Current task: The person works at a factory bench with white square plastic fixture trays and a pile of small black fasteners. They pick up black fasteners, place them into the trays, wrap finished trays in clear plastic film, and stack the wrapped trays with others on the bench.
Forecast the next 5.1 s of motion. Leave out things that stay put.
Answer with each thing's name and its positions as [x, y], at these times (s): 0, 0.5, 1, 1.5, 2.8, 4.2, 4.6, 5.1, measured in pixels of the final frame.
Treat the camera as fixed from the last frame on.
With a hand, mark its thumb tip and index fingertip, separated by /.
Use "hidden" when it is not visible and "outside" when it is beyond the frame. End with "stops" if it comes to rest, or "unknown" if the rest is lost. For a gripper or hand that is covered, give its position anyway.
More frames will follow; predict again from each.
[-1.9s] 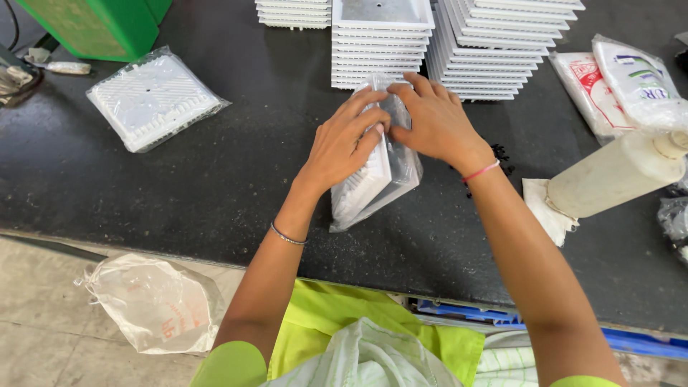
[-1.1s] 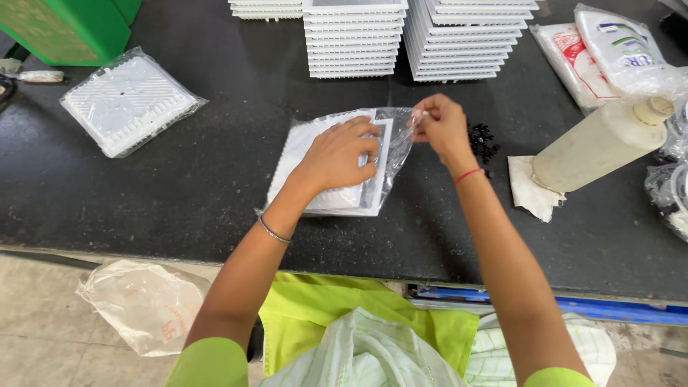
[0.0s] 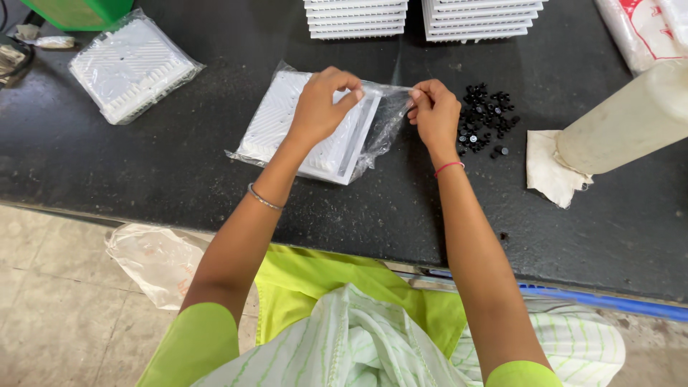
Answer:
white square ribbed tray: [303, 121] [303, 121] [303, 121] [317, 111] [365, 105] [376, 103] stops
white square ribbed tray: [320, 129] [320, 129] [320, 129] [331, 120] hidden hidden hidden hidden
clear plastic wrapper bag: [326, 124] [333, 109] [347, 115] [350, 118] [262, 117] [105, 254] hidden hidden
left hand: [358, 93]/[356, 91] [380, 48]/[377, 51] [360, 40]/[361, 35] [278, 88]/[280, 97] [148, 84]/[148, 88] [94, 262]/[66, 263] [236, 247]/[224, 251] [236, 221]/[226, 223]
right hand: [415, 90]/[412, 92] [382, 117]/[369, 117] [433, 116]/[425, 115] [402, 117]/[399, 120] [440, 99]/[436, 103] [461, 92]/[457, 92] [464, 105]/[458, 108] [452, 112]/[448, 115]

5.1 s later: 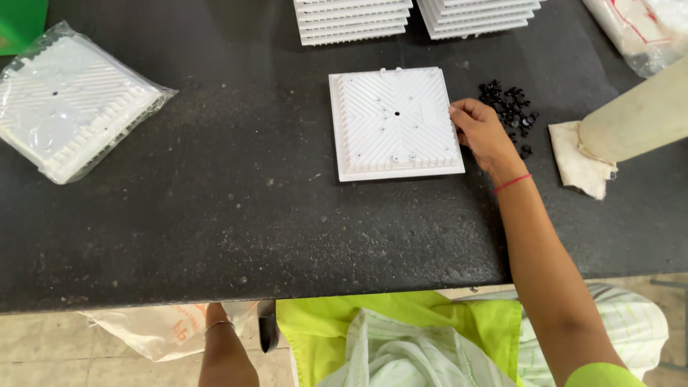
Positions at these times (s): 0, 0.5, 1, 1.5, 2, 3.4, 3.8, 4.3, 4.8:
white square ribbed tray: [396, 118] [382, 119] [382, 119] [382, 119] [379, 118] [397, 116] [438, 51] [382, 91] [350, 94]
left hand: [219, 256]/[206, 261] [210, 284]/[197, 284] [64, 372]/[24, 377] [284, 81]/[267, 57] [313, 99]/[309, 95] [329, 102]/[322, 96] [341, 81]/[317, 35] [248, 67]/[282, 18] [218, 68]/[262, 17]
right hand: [450, 109]/[445, 113] [435, 105]/[430, 110] [433, 105]/[426, 109] [432, 104]/[423, 100] [427, 115]/[421, 107] [448, 118]/[440, 119] [478, 76]/[477, 65] [447, 110]/[435, 109] [409, 131]/[399, 127]

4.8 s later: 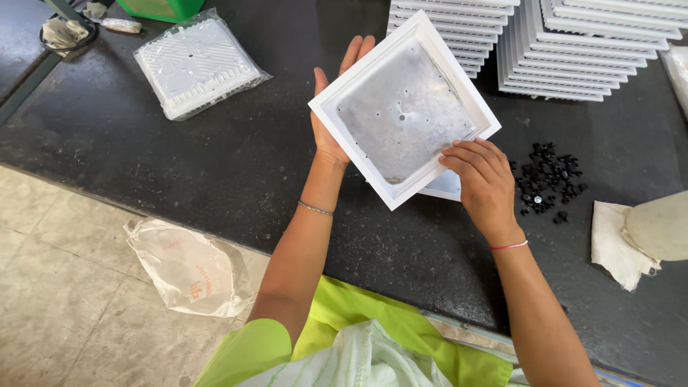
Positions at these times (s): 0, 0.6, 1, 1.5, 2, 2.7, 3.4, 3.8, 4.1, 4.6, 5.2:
white square ribbed tray: [404, 111] [400, 113] [402, 115] [400, 115] [400, 117] [401, 113] [402, 115] [398, 113] [395, 115] [485, 95] [438, 135]
left hand: [312, 68]/[360, 38] [311, 69]/[356, 40] [310, 71]/[359, 41] [312, 71]/[364, 47] [312, 70]/[363, 40] [305, 69]/[359, 40] [306, 71]/[364, 44] [303, 66]/[360, 40] [303, 65]/[361, 37] [403, 108]/[404, 68] [381, 129]/[386, 120]
right hand: [454, 164]/[445, 158] [445, 167]/[469, 144] [442, 166]/[519, 120] [445, 170]/[513, 124] [448, 169]/[516, 124] [444, 169]/[516, 123] [436, 172]/[470, 132] [440, 172]/[456, 147] [441, 167]/[450, 149] [555, 131]/[541, 141] [490, 161]/[483, 160]

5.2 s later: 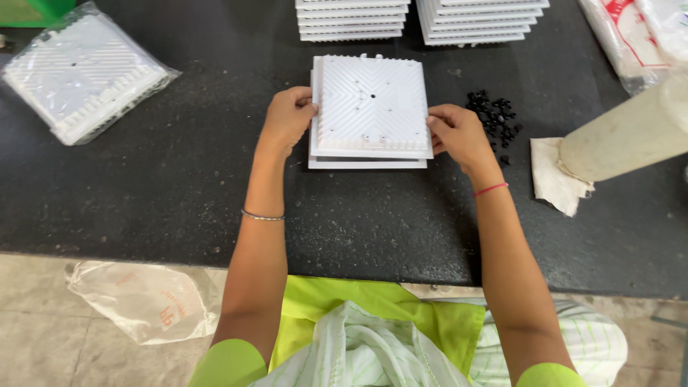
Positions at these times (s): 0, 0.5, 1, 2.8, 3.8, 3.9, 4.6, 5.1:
white square ribbed tray: [373, 102] [380, 114] stops
left hand: [317, 107]/[320, 96] [318, 119]/[317, 106] [302, 108]/[296, 86] [297, 119]/[286, 111] [344, 114]/[336, 116] stops
right hand: [430, 118]/[424, 118] [454, 118]/[450, 116] [476, 119]/[477, 111] [449, 121]/[449, 117] [402, 110]/[393, 100] [402, 111]/[393, 101] [407, 107]/[398, 103] [426, 113]/[399, 113]

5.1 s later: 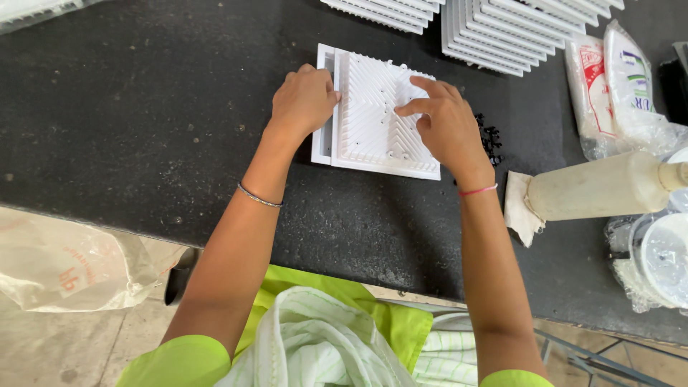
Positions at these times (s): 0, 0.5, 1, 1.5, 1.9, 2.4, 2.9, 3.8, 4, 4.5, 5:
white square ribbed tray: [390, 113] [388, 110] [379, 110] [392, 77] [383, 51] [421, 44] [402, 37] outside outside outside outside
small black fastener: [396, 111] [393, 108] [385, 106] [395, 84] [377, 75] hidden hidden hidden hidden hidden hidden
left hand: [338, 96]/[328, 96] [331, 89]/[323, 92] [338, 90]/[317, 98] [350, 65]/[332, 51] [337, 47]/[320, 9] [344, 29]/[376, 59] [353, 71]/[353, 60] outside outside outside [270, 5]/[326, 4]
right hand: [426, 121]/[401, 113] [450, 114]/[440, 96] [437, 126]/[429, 125] [444, 120]/[439, 108] [420, 127]/[430, 110] [417, 124]/[413, 112] [388, 128]/[408, 95] [420, 112]/[444, 89] [420, 111]/[439, 89] [417, 111]/[431, 91] [414, 112]/[430, 93]

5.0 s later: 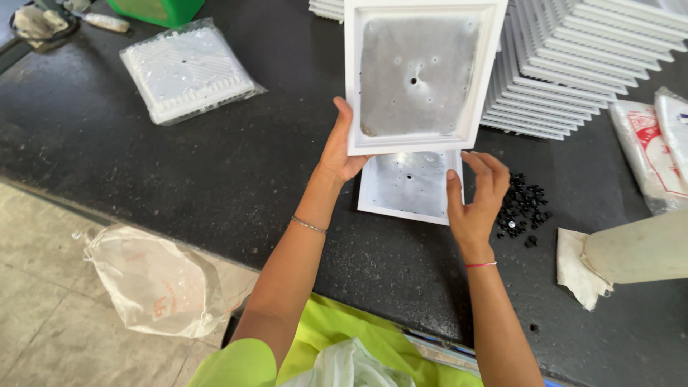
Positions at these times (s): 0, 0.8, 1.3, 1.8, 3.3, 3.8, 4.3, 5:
white square ribbed tray: [417, 75] [429, 94] [438, 98] [439, 101] [456, 197] [424, 232] stops
off-white cloth rag: [579, 270] [579, 270] [579, 270] [579, 270] [579, 270] [579, 270] [570, 251] [479, 208]
left hand: [337, 100]/[379, 95] [346, 108]/[382, 106] [358, 109]/[390, 111] [366, 112]/[392, 113] [402, 152]/[409, 172] [382, 200]/[357, 204] [390, 170]/[379, 168] [455, 188]/[462, 166]
right hand: [452, 172]/[465, 157] [458, 172]/[474, 154] [456, 171]/[469, 154] [462, 170]/[470, 161] [508, 237]/[490, 230] [474, 264]/[459, 258] [571, 264]/[580, 267] [515, 213]/[506, 209]

